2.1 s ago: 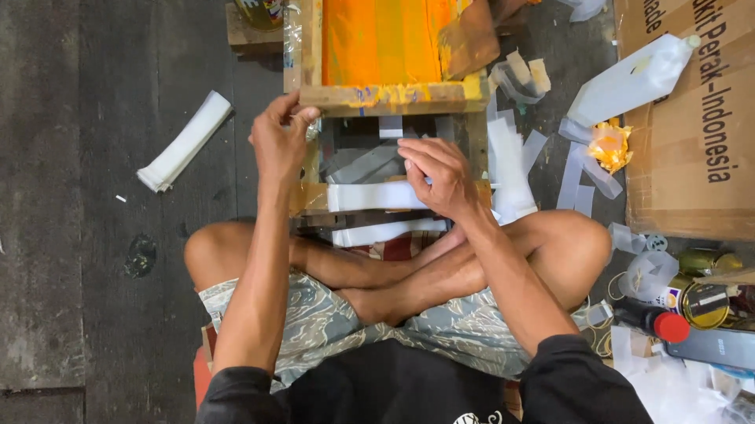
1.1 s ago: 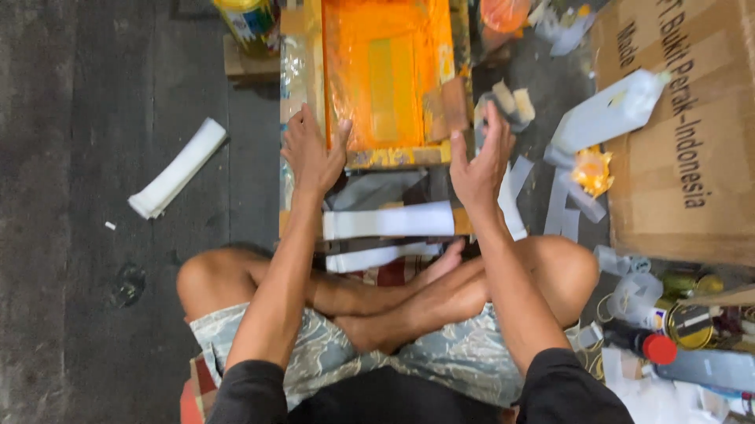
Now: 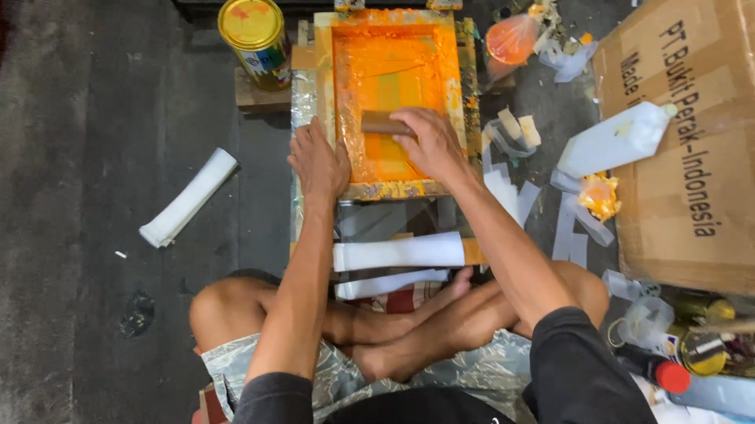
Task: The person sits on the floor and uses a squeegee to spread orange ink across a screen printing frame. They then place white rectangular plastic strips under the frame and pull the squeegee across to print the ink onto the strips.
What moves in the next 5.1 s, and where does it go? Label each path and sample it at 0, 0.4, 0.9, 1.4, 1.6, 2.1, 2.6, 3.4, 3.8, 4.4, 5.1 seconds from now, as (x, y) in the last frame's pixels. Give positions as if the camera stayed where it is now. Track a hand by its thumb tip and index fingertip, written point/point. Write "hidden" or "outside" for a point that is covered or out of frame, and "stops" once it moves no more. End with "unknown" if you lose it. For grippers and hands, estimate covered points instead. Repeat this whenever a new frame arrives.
brown wooden squeegee: (390, 122) (406, 191) (407, 189) (407, 188) (407, 188) (388, 70) (390, 171) (388, 81) (389, 180) (385, 77) (389, 122)
right hand: (397, 136)/(389, 121) (409, 183)/(400, 169) (405, 184)/(404, 167) (404, 185)/(402, 166) (404, 186)/(402, 169) (396, 95)/(402, 87) (410, 175)/(408, 160) (401, 99)/(400, 88) (409, 180)/(402, 168) (398, 99)/(391, 83) (404, 136)/(400, 122)

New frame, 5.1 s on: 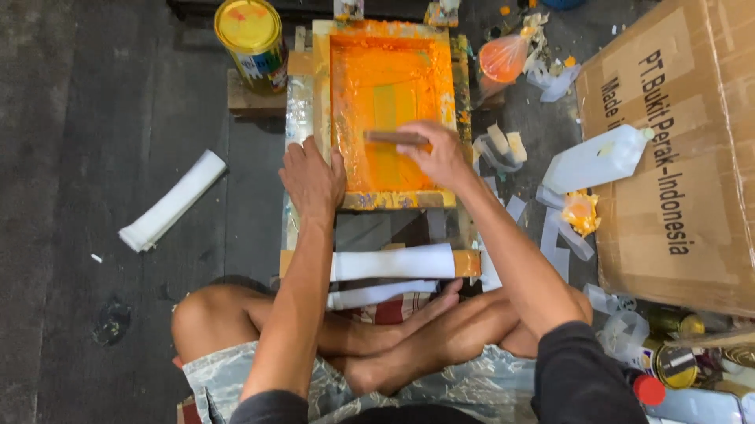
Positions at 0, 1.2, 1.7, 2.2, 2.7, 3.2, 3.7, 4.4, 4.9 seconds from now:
brown wooden squeegee: (395, 138) (396, 123) (390, 163) (395, 161) (387, 117) (394, 194) (390, 98) (394, 189) (387, 105)
left hand: (334, 150)/(312, 143) (330, 179)/(314, 152) (329, 181)/(313, 154) (326, 180)/(314, 154) stops
right hand: (399, 150)/(396, 135) (395, 137)/(397, 119) (397, 169)/(391, 155) (405, 167)/(399, 152) (394, 132)/(391, 111) (403, 197)/(396, 185) (395, 106)/(388, 92) (403, 196)/(396, 181) (394, 117)/(391, 98)

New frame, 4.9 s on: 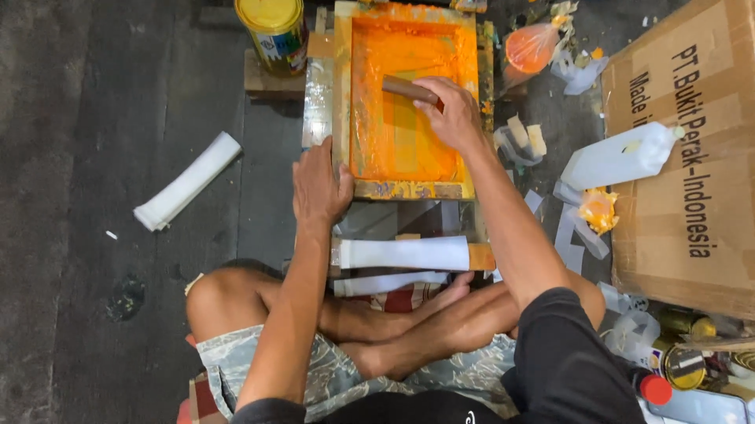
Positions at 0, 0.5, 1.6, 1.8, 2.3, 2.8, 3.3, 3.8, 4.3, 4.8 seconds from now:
brown wooden squeegee: (410, 91) (412, 182) (412, 167) (411, 183) (411, 83) (413, 177) (408, 82) (412, 167) (415, 111) (411, 140)
right hand: (418, 103)/(415, 84) (418, 187)/(414, 173) (418, 174)/(414, 162) (421, 187)/(414, 174) (418, 95)/(415, 74) (425, 188)/(416, 172) (418, 96)/(411, 79) (427, 170)/(417, 162) (429, 122)/(421, 107) (425, 145)/(414, 132)

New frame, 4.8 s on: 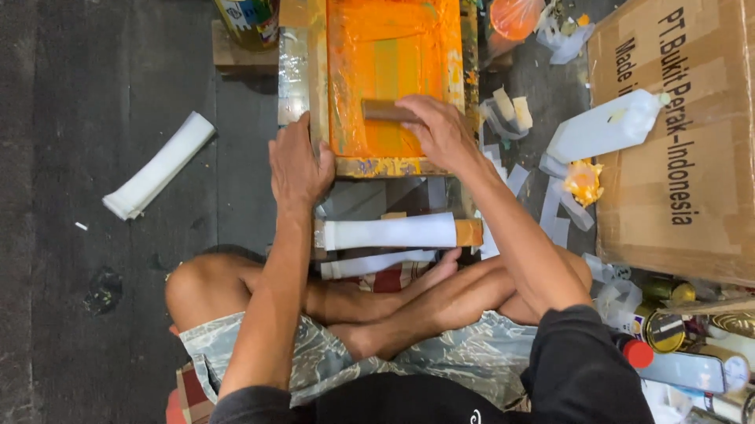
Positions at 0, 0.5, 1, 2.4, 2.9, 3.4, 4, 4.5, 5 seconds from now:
wooden screen printing frame with orange ink: (387, 75) (385, 71) (385, 65) (387, 91) (384, 73) (387, 89) (384, 70) (385, 79) (386, 80)
brown wooden squeegee: (393, 111) (394, 120) (392, 77) (395, 149) (392, 70) (392, 126) (397, 70) (393, 109) (397, 125)
right hand: (407, 116)/(395, 103) (412, 125)/(399, 110) (405, 90)/(393, 72) (410, 152)/(398, 140) (406, 82)/(396, 62) (408, 135)/(397, 116) (411, 80)/(401, 61) (408, 115)/(394, 104) (414, 129)/(400, 114)

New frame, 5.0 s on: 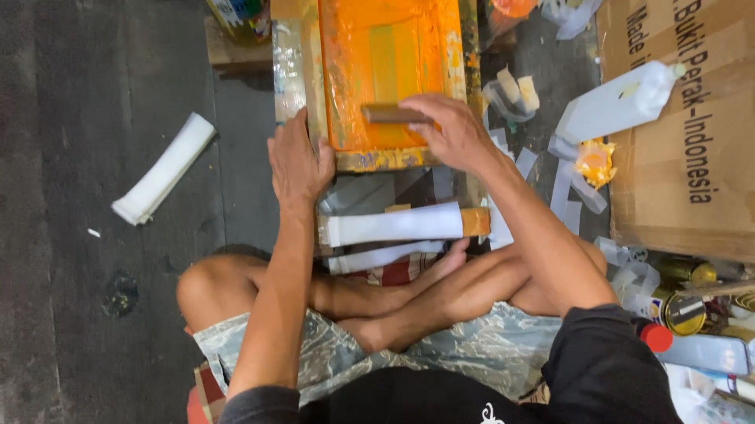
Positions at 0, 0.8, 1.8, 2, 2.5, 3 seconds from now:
wooden screen printing frame with orange ink: (383, 68) (387, 98) (382, 68) (386, 69) (388, 76) (388, 76)
brown wooden squeegee: (396, 114) (397, 146) (392, 118) (397, 150) (462, 110) (471, 73)
left hand: (323, 141)/(307, 112) (320, 141)/(306, 113) (323, 142)/(306, 113) (322, 141)/(305, 112) (353, 179)/(305, 123) (345, 145)/(286, 91)
right hand: (414, 118)/(399, 104) (412, 154)/(402, 135) (406, 123)/(392, 110) (412, 152)/(401, 140) (466, 125)/(464, 121) (438, 183)/(436, 176)

